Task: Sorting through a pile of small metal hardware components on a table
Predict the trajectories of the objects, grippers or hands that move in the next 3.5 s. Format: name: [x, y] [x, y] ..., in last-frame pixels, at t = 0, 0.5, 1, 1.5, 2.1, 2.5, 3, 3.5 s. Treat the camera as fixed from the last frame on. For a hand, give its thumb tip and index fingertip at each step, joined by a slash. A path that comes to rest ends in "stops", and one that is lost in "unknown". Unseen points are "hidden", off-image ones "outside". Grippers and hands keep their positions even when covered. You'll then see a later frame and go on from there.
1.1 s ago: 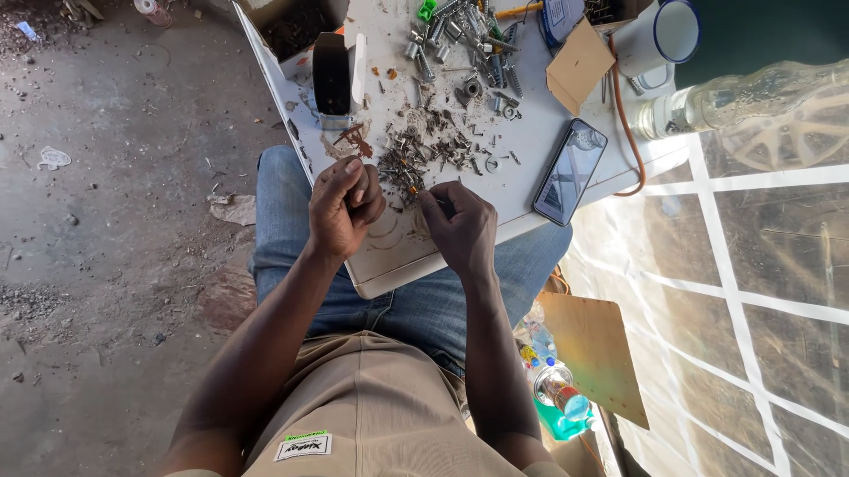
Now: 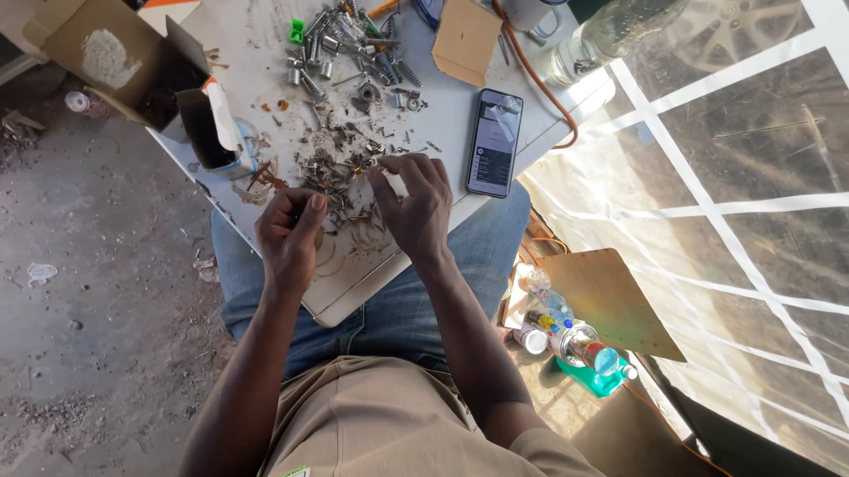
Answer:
left hand: [316, 195]/[325, 201] [321, 195]/[324, 200] [315, 193]/[320, 198] [303, 203]/[308, 208] [278, 218]/[288, 224] [286, 220]/[294, 225] [284, 212]/[295, 231] [289, 211]/[299, 232]
right hand: [372, 168]/[380, 162] [466, 127]/[528, 101] [469, 126]/[533, 103] [470, 126]/[535, 104] [511, 106]/[547, 101] [538, 106]/[547, 76] [551, 121]/[547, 102] [545, 120]/[540, 102]

